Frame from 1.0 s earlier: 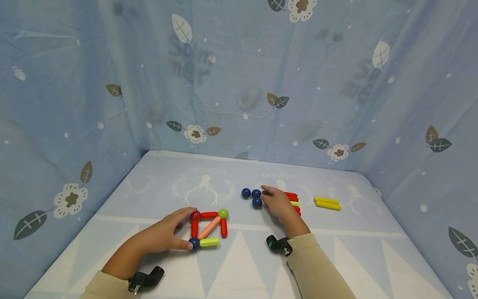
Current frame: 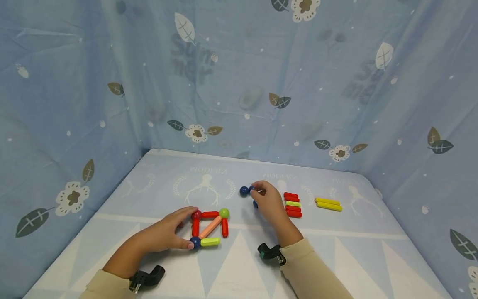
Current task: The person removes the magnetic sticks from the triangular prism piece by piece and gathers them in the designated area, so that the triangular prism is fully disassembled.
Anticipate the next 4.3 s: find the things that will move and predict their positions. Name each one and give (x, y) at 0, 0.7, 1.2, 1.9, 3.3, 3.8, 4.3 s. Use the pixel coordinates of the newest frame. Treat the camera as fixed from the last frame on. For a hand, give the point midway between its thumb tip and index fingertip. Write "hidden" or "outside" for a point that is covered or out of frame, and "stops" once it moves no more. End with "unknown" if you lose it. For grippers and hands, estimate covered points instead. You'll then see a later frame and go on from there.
short red magnetic stick: (225, 228) (225, 228) (228, 223) (232, 221) (283, 219) (294, 214) (296, 216)
right hand: (249, 189) (220, 221) (226, 227) (229, 224) (282, 220) (295, 216) (295, 218)

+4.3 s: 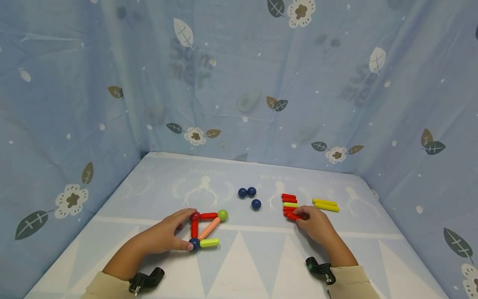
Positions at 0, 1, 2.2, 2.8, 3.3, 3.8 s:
right hand: (293, 219) (290, 216) (216, 238) (201, 247) (198, 247) (201, 251)

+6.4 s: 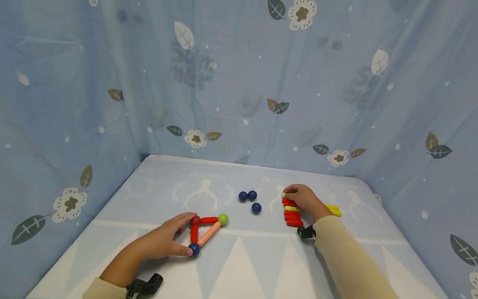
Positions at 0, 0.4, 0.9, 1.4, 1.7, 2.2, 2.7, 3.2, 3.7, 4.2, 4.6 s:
green magnetic ball: (223, 219) (223, 219) (223, 219) (223, 219) (223, 219) (224, 219) (225, 221) (226, 220) (226, 222) (239, 220) (258, 209)
right hand: (283, 194) (286, 191) (267, 187) (235, 205) (221, 214) (215, 224) (217, 225) (217, 225) (217, 226) (230, 221) (251, 210)

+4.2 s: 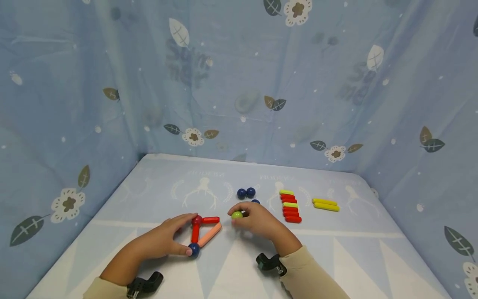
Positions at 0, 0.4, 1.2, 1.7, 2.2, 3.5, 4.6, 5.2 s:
green magnetic ball: (238, 217) (257, 206) (260, 199) (251, 196) (248, 204) stops
right hand: (228, 218) (249, 207) (255, 198) (246, 196) (244, 204) (247, 201) (210, 242) (213, 244)

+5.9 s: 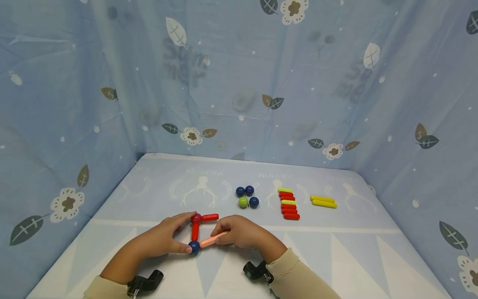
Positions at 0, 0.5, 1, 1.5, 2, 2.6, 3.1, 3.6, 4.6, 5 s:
long pink magnetic stick: (214, 239) (214, 242) (241, 218) (281, 203) (314, 208) (325, 212) (327, 210) (329, 207) (325, 206) (323, 206)
right hand: (211, 242) (212, 242) (238, 219) (278, 205) (309, 207) (322, 211) (328, 208) (334, 209) (334, 207) (330, 201)

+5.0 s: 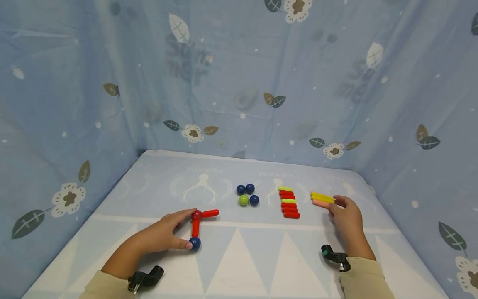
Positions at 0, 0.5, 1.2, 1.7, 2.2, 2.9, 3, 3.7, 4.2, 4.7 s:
short red magnetic stick: (210, 213) (210, 213) (210, 213) (212, 216) (216, 219) (220, 218) (221, 219) (225, 224) stops
red magnetic ball: (196, 215) (196, 215) (199, 216) (200, 217) (205, 217) (209, 215) (210, 216) (213, 225) stops
dark blue magnetic ball: (195, 243) (195, 243) (195, 245) (195, 247) (195, 244) (184, 231) stops
right hand: (331, 201) (300, 196) (234, 208) (215, 217) (216, 222) (221, 222) (223, 222) (228, 225) stops

